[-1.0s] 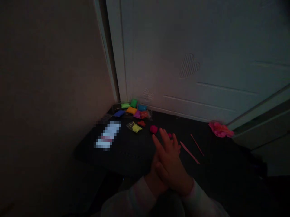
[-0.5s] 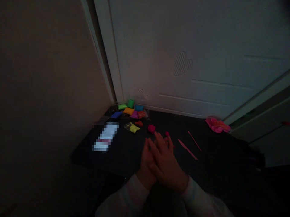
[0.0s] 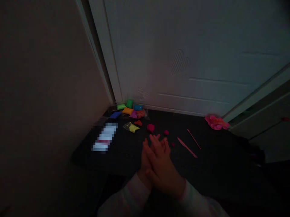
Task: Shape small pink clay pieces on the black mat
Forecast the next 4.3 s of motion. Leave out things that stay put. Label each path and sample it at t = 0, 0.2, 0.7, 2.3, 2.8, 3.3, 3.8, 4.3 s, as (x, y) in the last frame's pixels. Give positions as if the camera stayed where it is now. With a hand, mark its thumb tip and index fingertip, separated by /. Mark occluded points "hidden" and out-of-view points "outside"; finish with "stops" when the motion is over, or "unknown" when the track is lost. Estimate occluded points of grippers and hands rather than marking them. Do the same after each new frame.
medium pink clay ball: (166, 133) (166, 133) (165, 133) hidden (192, 99) (192, 101) (190, 102) (169, 110)
small pink clay piece: hidden hidden hidden (180, 99) (183, 101) (184, 101) (183, 101) (166, 112)
right hand: (142, 167)/(143, 142) (145, 158)/(146, 136) (165, 135)/(162, 130) unknown

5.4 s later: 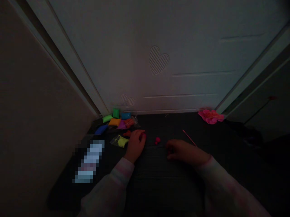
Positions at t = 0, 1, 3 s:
large pink clay lump: (143, 134) (144, 133) (140, 142)
small pink clay piece: hidden (169, 135) outside
left hand: (144, 135)/(145, 132) (145, 135)/(145, 130) (154, 164)/(158, 146)
right hand: (169, 157)/(167, 151) (167, 135)/(165, 135) outside/(211, 168)

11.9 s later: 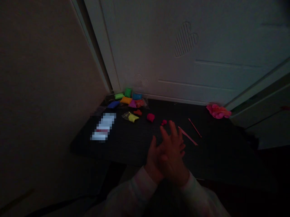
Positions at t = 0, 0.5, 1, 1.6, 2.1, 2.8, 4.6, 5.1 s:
medium pink clay ball: (164, 122) (164, 122) (164, 122) (168, 118) (180, 78) (185, 72) (189, 73) (181, 68)
small pink clay piece: (162, 124) (162, 124) (162, 124) (169, 110) (182, 82) (187, 76) (191, 77) (187, 71)
small pink clay piece: hidden (161, 149) (178, 134) (180, 133) (222, 80) hidden (196, 79) (189, 72)
left hand: (160, 139)/(170, 132) (153, 132)/(167, 130) (164, 117)/(165, 114) (172, 117)/(174, 116) (179, 74)/(177, 64) (187, 88)/(188, 58) (188, 86)/(191, 60) (176, 71)/(177, 59)
right hand: (160, 157)/(159, 127) (162, 154)/(159, 148) (176, 136)/(175, 133) (179, 135)/(177, 133) (214, 90)/(228, 74) unknown

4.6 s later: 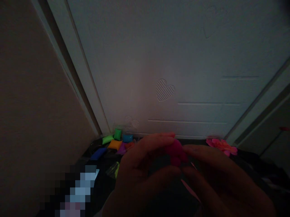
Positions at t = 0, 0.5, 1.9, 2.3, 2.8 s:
medium pink clay ball: (173, 148) (163, 136) (165, 148) (161, 172) (161, 177)
small pink clay piece: (175, 161) (169, 144) (168, 156) hidden hidden
small pink clay piece: (184, 156) (174, 139) (170, 148) hidden hidden
left hand: (176, 168)/(170, 139) (159, 139)/(156, 129) (161, 146)/(158, 130) (159, 165)/(157, 156) (160, 171)/(159, 162)
right hand: (182, 169)/(184, 156) (178, 152)/(178, 142) (194, 148)/(186, 143) (166, 173)/(161, 165) (164, 181)/(161, 172)

